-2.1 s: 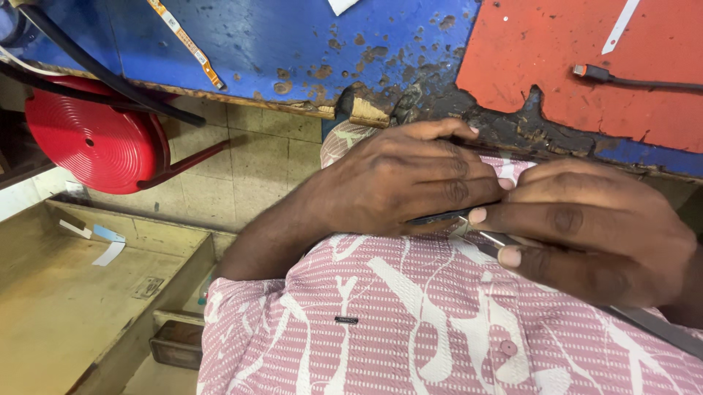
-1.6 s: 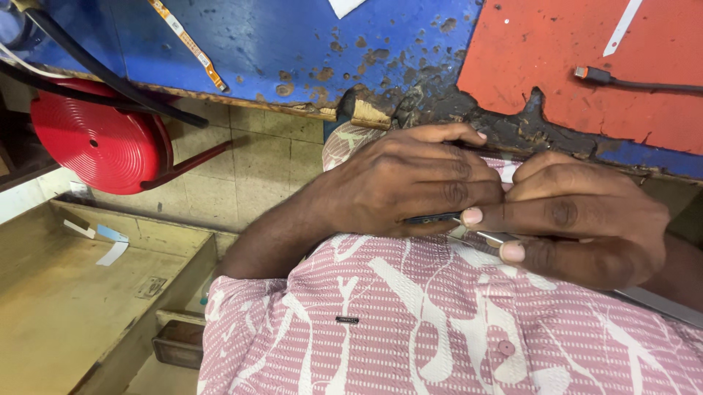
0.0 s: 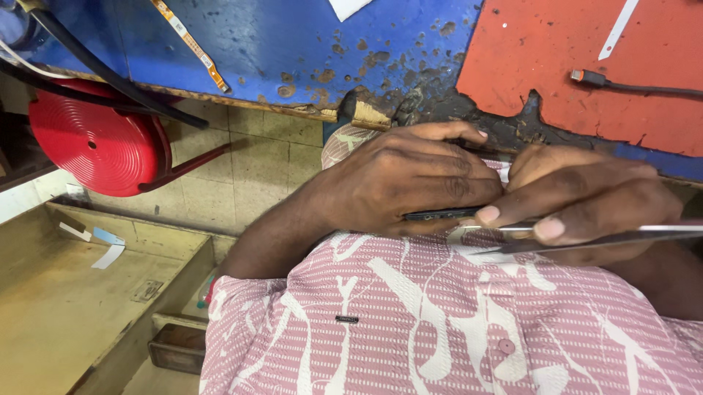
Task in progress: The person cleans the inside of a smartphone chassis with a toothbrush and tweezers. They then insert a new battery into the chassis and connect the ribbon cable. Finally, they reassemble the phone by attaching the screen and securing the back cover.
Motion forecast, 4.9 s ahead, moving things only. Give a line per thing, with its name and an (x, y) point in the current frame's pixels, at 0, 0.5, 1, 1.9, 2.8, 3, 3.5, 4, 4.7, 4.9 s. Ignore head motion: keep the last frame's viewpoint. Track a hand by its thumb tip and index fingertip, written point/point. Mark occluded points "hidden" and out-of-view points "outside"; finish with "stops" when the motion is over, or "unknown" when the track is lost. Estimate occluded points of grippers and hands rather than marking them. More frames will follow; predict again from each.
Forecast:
black smartphone: (443, 214) (459, 232) (452, 167) (485, 123) (437, 218) (437, 217) (436, 216) (430, 218) (430, 230) (433, 228)
long metal tweezers: (599, 238) outside outside outside (614, 237) (594, 250) (579, 267) (572, 276) (574, 260) (575, 247)
left hand: (468, 231)/(497, 197) (484, 243)/(540, 210) (534, 324)/(621, 279) (498, 78)/outside (438, 215)/(475, 192) (444, 207)/(476, 190) (447, 207)/(479, 190) (447, 216)/(481, 189) (451, 230)/(480, 208) (451, 226)/(477, 207)
right hand: (546, 262)/(533, 233) (691, 201)/outside (695, 188)/outside (539, 139)/(614, 132) (568, 232)/(590, 217) (545, 254)/(550, 240) (529, 273)/(511, 244) (496, 259)/(488, 235) (519, 263)/(502, 244) (512, 263)/(503, 238)

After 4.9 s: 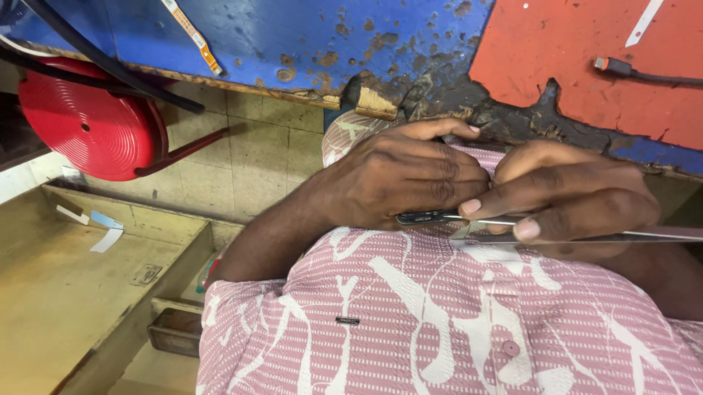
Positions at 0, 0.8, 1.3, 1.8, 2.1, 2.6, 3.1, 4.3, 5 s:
long metal tweezers: (588, 236) (588, 271) (577, 280) (595, 273) (597, 271) (597, 244) (601, 218) (574, 286) (603, 270)
left hand: (454, 213)/(483, 194) (457, 202)/(495, 186) (459, 220)/(505, 190) (457, 214)/(507, 185) (456, 206)/(501, 185) (455, 213)/(496, 190) (461, 213)/(493, 186) (467, 239)/(509, 190) (462, 192)/(513, 176)
right hand: (518, 253)/(511, 226) (501, 253)/(496, 235) (502, 263)/(495, 222) (514, 256)/(508, 240) (511, 253)/(511, 233) (528, 250)/(519, 228) (536, 247)/(538, 218) (498, 261)/(499, 257) (541, 259)/(519, 240)

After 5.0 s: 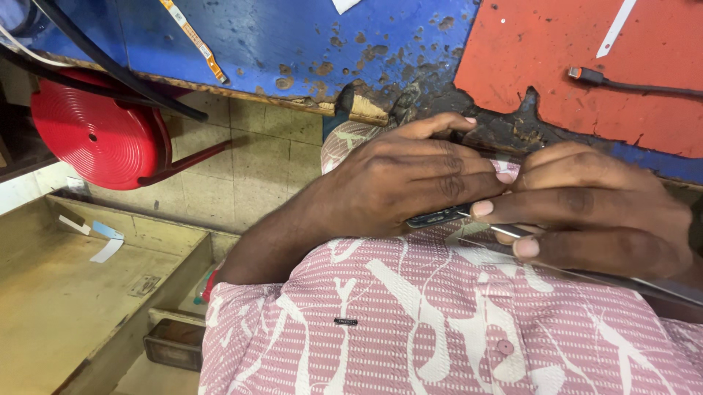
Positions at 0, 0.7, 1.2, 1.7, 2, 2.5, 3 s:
black smartphone: (442, 215) (445, 202) (407, 164) (450, 199) (451, 205) (449, 209) (451, 212)
long metal tweezers: (593, 272) (599, 291) (611, 238) (612, 252) (610, 271) (600, 291) (604, 283)
left hand: (456, 198)/(503, 182) (452, 183)/(489, 162) (453, 177)/(474, 134) (441, 193)/(493, 165) (441, 193)/(493, 174) (449, 193)/(493, 174) (447, 197)/(498, 181)
right hand: (535, 263)/(512, 243) (496, 247)/(499, 215) (506, 225)/(524, 190) (544, 259)/(538, 217) (552, 265)/(515, 238) (538, 270)/(513, 244) (543, 269)/(514, 244)

